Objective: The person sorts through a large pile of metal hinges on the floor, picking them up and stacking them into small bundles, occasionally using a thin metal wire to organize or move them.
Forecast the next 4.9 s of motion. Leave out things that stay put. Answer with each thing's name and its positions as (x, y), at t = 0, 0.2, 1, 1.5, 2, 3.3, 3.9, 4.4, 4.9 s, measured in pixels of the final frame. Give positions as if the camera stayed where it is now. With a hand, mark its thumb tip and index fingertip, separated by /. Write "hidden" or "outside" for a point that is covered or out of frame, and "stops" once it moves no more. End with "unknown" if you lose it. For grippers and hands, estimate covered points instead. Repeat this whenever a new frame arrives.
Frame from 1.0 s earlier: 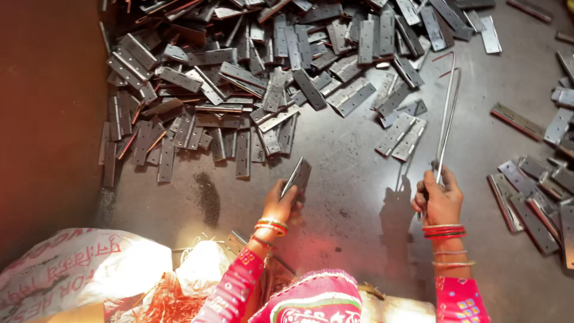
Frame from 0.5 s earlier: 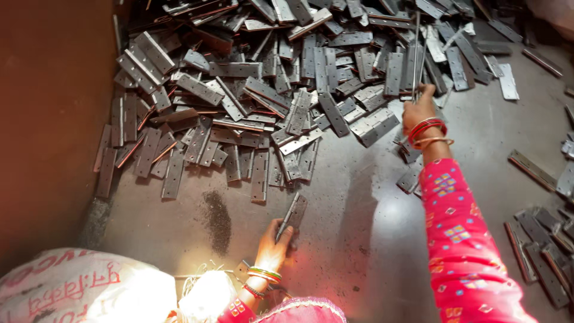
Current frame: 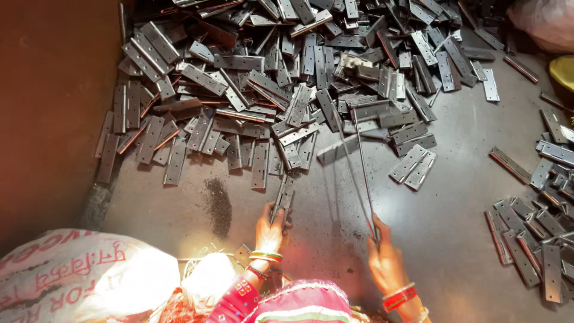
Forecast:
long thin metal wire tongs: (363, 175) (406, 147) (371, 191) (437, 182) (459, 186) stops
folded steel hinge: (284, 199) (285, 197) (288, 198) (332, 188) (360, 229) hidden hidden hidden hidden
left hand: (281, 209)/(283, 206) (283, 210)/(284, 205) (286, 211)/(286, 206) (322, 200)/(321, 192) (380, 152)/(362, 125) (368, 255)/(354, 206) (374, 242)/(356, 213) (368, 244)/(363, 207) (374, 253)/(366, 206)
right hand: (372, 236)/(379, 214) (396, 176)/(408, 156) (378, 259)/(386, 234) (421, 247)/(437, 226) (354, 245)/(371, 230) (372, 224)/(369, 221) (379, 239)/(385, 220) (363, 244)/(371, 219) (391, 245)/(376, 212)

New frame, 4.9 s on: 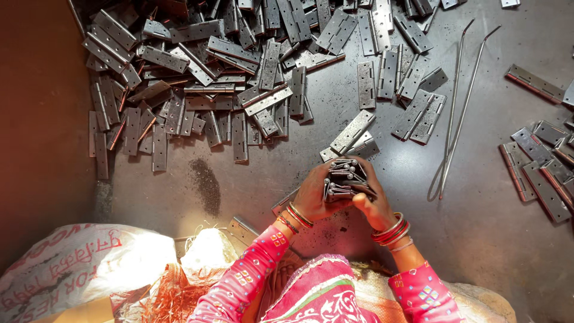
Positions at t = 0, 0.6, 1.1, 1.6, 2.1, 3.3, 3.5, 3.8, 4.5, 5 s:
bundle of steel hinges: (348, 179) (352, 179) (353, 184) (350, 174) (344, 172) (331, 185) (349, 181) (369, 185) outside outside
folded steel hinge: (287, 203) (287, 203) (287, 203) (287, 203) (287, 203) (287, 203) (287, 203) (287, 203) (287, 203) (300, 203)
left hand: (354, 205)/(341, 157) (357, 202)/(347, 168) (355, 200)/(343, 168) (351, 194)/(339, 163) (343, 193)/(333, 167) (337, 177)/(337, 165) (339, 186)/(336, 166) (367, 206)/(351, 159) (385, 228)/(397, 198) (308, 208)/(310, 177)
right hand: (363, 195)/(353, 162) (366, 195)/(363, 154) (373, 209)/(379, 199) (374, 175)/(377, 166) (347, 183)/(360, 160) (334, 203)/(344, 175) (352, 182)/(347, 169) (384, 180)/(360, 170) outside (429, 158)/(434, 149)

